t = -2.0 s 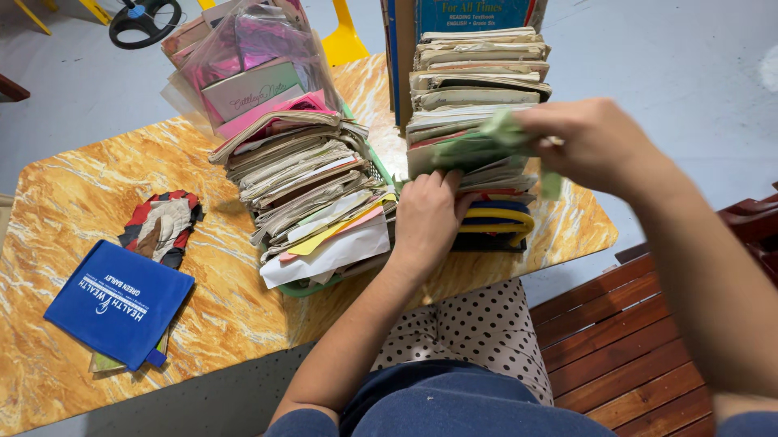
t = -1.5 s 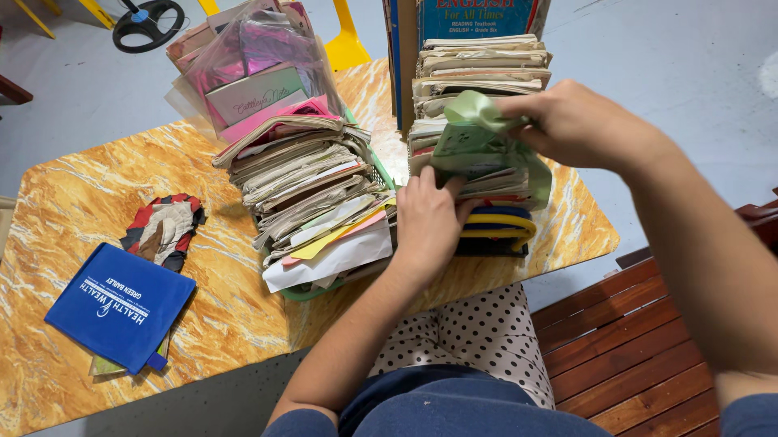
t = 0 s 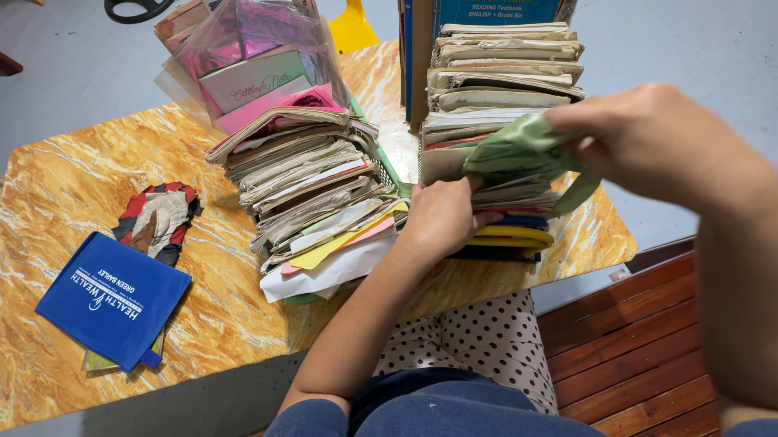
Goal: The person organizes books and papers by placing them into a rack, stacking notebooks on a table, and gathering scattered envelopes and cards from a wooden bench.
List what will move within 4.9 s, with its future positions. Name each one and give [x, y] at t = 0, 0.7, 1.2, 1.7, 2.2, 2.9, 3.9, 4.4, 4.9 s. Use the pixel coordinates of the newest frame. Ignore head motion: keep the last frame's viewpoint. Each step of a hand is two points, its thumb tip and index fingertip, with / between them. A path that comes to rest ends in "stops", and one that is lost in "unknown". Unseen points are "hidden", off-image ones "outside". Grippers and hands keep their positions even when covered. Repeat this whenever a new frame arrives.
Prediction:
light green paper bag with ribbon: [517, 153] [487, 157] [528, 155] stops
left hand: [500, 220]/[471, 193] [490, 205]/[473, 170] [491, 181]/[486, 159] [466, 179]/[442, 177] [459, 170]/[416, 202] [457, 133]/[389, 103] [768, 356]/outside [747, 350]/outside [706, 262]/[697, 251]
right hand: [588, 143]/[555, 119] [520, 167]/[502, 155] [545, 166]/[542, 153] [559, 163]/[544, 152] [534, 203]/[539, 193] [593, 230]/[591, 212] outside outside outside

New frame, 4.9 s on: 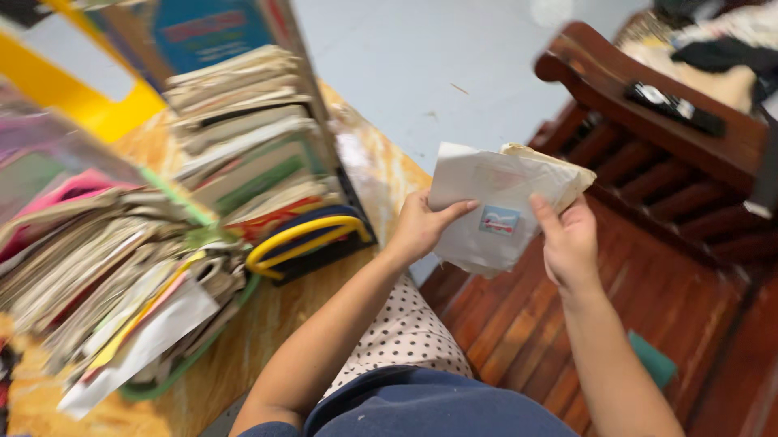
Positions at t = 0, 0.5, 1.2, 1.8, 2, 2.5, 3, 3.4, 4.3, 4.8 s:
bunch of white envelopes: [501, 206] [392, 188] [319, 54] [243, 125] [228, 151] [318, 55] [335, 58] [279, 121] [266, 176] [238, 186]
left hand: [474, 211]/[472, 203] [394, 197]/[394, 183] [290, 201]/[271, 187] [311, 220]/[296, 210] [307, 218]/[298, 207] [302, 214]/[261, 178] [298, 214]/[275, 192] [296, 229]/[282, 223] [290, 246]/[277, 234] [234, 197]/[197, 173]
right hand: [541, 199]/[549, 178] [441, 184]/[445, 164] [371, 90]/[380, 63] [322, 131]/[320, 110] [320, 153]/[314, 137] [367, 88]/[380, 65] [380, 84]/[396, 56] [346, 135]/[344, 102] [335, 181]/[322, 175] [358, 177]/[360, 179]

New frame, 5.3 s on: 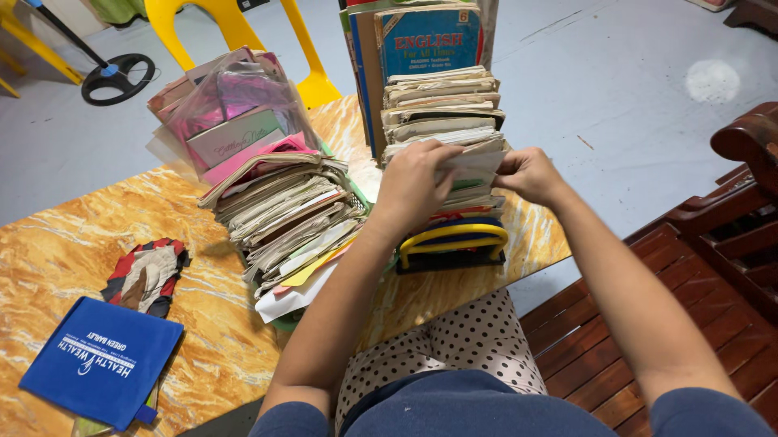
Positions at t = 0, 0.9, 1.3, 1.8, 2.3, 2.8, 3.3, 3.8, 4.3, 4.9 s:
dark green booklet: hidden outside outside outside [627, 239] [501, 150] [429, 177] [433, 185] [424, 187] [428, 192]
left hand: [449, 171]/[458, 154] [582, 266]/[595, 253] [634, 374]/[657, 343] [617, 348]/[630, 311] [589, 262]/[577, 236] [433, 211]/[429, 214] [431, 203]/[414, 193] [448, 205]/[431, 188] [432, 195]/[422, 179] [435, 205]/[423, 200]
right hand: [491, 182]/[484, 177] [580, 286]/[576, 270] outside outside [599, 281]/[602, 259] [503, 176]/[509, 155] [463, 203]/[463, 184] [470, 188]/[461, 162] [463, 187]/[462, 170] [461, 185]/[461, 175]

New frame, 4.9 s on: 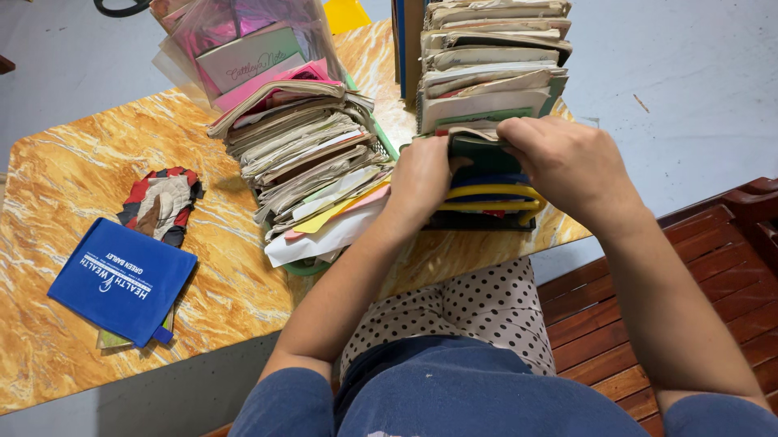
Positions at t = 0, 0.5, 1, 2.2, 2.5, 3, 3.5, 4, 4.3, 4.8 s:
lime green patterned notebook: [114, 339] [114, 339] [114, 339] [114, 339] [114, 339] [114, 339] [114, 339] [162, 299] [140, 286] [113, 246]
blue zip pouch with white lettering: [123, 280] [123, 280] [123, 280] [123, 280] [123, 280] [123, 280] [123, 280] [171, 236] [238, 213] [207, 230]
left hand: [470, 164]/[456, 156] [461, 161]/[450, 161] [456, 177]/[439, 167] [193, 422]/[166, 414] outside outside [208, 392]/[187, 386] [126, 294]/[95, 293] [126, 304]/[113, 300] [113, 306]/[101, 282]
right hand: [507, 145]/[510, 132] [511, 139]/[505, 119] [503, 165]/[487, 142] [214, 419]/[189, 411] outside outside [155, 306]/[115, 292] [204, 282]/[185, 276] [253, 273]/[239, 258] [201, 265]/[191, 226]

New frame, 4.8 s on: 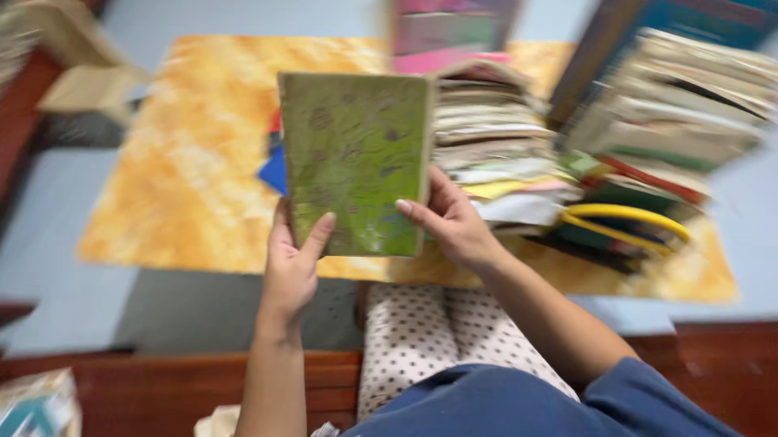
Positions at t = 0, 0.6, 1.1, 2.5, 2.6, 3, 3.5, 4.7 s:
lime green patterned notebook: [355, 164] outside [744, 184] [691, 190] [692, 189] [688, 191] [682, 178] [675, 181]
left hand: [330, 214]/[320, 191] [645, 202]/[651, 182] [628, 194]/[621, 181] [612, 196]/[617, 182] [609, 195]/[613, 182] [597, 196]/[597, 190] [600, 190]/[601, 180] [593, 171]/[600, 170]
right hand: [411, 207]/[401, 171] outside [746, 217]/[759, 208] [695, 222]/[699, 212] [696, 222]/[699, 212] [686, 224]/[691, 212] [687, 217]/[688, 202] [680, 199]/[699, 188]

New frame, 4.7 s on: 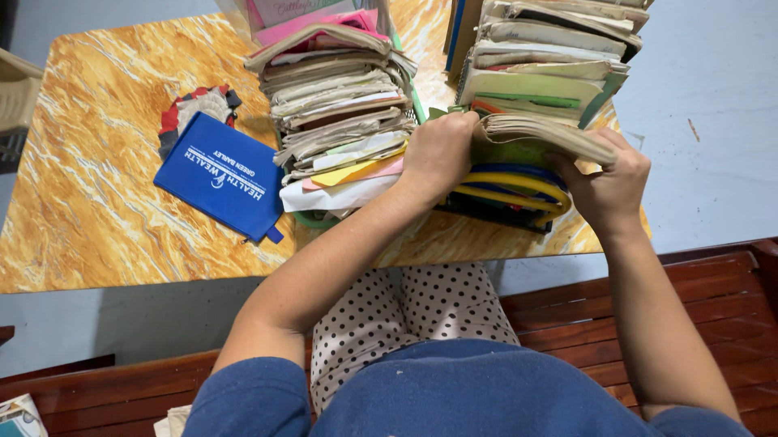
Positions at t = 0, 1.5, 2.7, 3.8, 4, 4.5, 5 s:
lime green patterned notebook: [535, 140] [542, 147] [517, 152] [517, 153] [517, 152] [517, 152] hidden
left hand: [460, 138]/[467, 135] [506, 210]/[509, 182] [487, 185]/[505, 138] [498, 212]/[508, 160] [467, 216]/[470, 163] [282, 254]/[251, 217] [256, 274]/[230, 260]
right hand: [548, 157]/[564, 143] [560, 169]/[573, 147] [546, 161]/[519, 144] [519, 194]/[512, 164] [485, 197]/[475, 165] [284, 254]/[256, 220] [253, 241]/[239, 223]

